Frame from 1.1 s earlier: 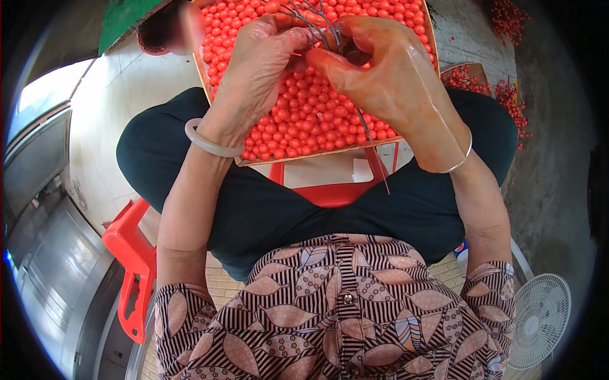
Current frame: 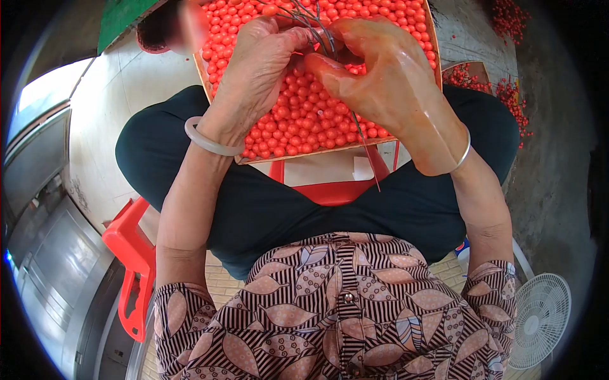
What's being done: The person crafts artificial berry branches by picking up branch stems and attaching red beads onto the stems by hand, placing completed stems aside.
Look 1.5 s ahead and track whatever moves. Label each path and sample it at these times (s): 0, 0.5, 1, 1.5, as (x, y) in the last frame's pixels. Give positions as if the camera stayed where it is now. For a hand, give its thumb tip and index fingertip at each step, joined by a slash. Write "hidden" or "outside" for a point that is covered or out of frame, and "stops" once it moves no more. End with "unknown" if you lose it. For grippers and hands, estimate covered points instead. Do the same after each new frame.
dark wire branch stem: (327, 46) (328, 51) (324, 55) (325, 60)
left hand: (308, 32)/(319, 26) (302, 34)/(313, 28) (308, 41)/(321, 33) (313, 44)/(330, 34)
right hand: (319, 62)/(333, 49) (318, 65)/(333, 49) (320, 72)/(336, 57) (322, 79)/(336, 65)

